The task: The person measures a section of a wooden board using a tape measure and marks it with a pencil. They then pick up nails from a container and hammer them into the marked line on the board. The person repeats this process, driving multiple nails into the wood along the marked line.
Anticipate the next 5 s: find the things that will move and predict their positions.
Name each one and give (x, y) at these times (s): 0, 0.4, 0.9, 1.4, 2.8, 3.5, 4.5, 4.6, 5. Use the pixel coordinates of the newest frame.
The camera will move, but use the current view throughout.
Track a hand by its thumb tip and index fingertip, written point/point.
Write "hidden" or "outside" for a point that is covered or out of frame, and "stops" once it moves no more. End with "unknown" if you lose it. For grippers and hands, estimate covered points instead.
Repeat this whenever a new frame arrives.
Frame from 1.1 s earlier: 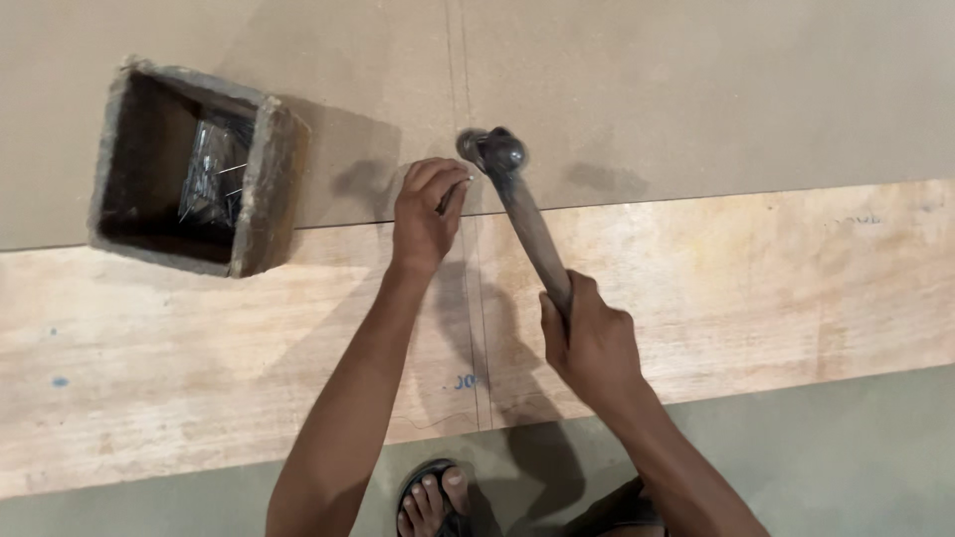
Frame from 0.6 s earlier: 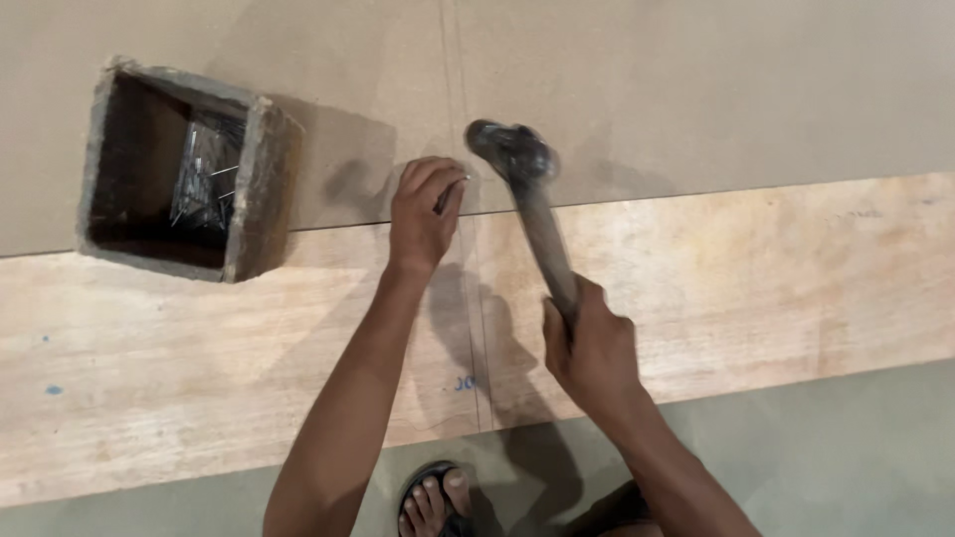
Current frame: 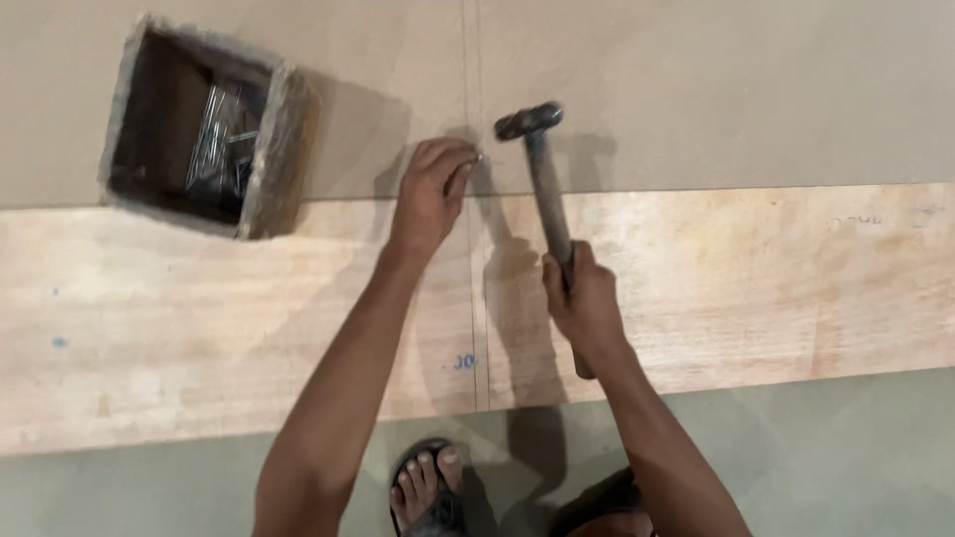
ball-peen hammer with wooden handle: (551, 216) (534, 220) (531, 254) (540, 273) (547, 243) stops
square wooden box of nails: (206, 131) (195, 190) (233, 338) stops
small steel nail: hidden hidden hidden (200, 317) (479, 217) stops
left hand: (461, 172)/(465, 155) (258, 261)/(239, 258) (255, 307)/(258, 289) (185, 312)/(187, 306) (475, 222)/(476, 214) (472, 227)/(475, 217) stops
right hand: (547, 259)/(557, 259) (516, 260)/(518, 273) (509, 284)/(512, 297) (514, 301)/(514, 312) (533, 266)/(532, 280) stops

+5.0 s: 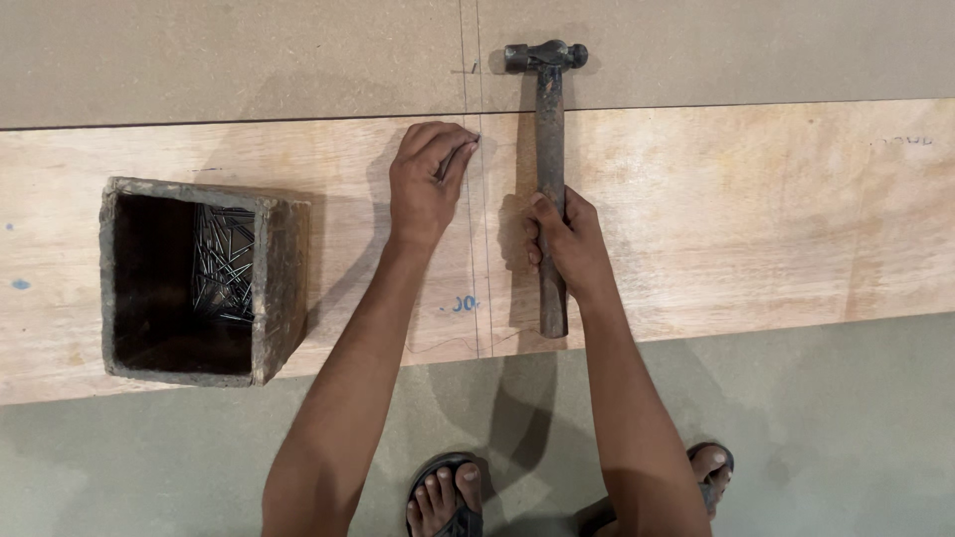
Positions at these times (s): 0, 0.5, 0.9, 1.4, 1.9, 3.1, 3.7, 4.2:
ball-peen hammer with wooden handle: (551, 169) (550, 167) (548, 171) (548, 168) (551, 170) (578, 196) (549, 206) (538, 197)
right hand: (535, 193)/(534, 211) (534, 192)/(534, 208) (533, 193)/(532, 208) (533, 190)/(532, 207) (533, 192)/(534, 207) (586, 265)/(606, 228) (563, 266)/(580, 238) (552, 262)/(569, 239)

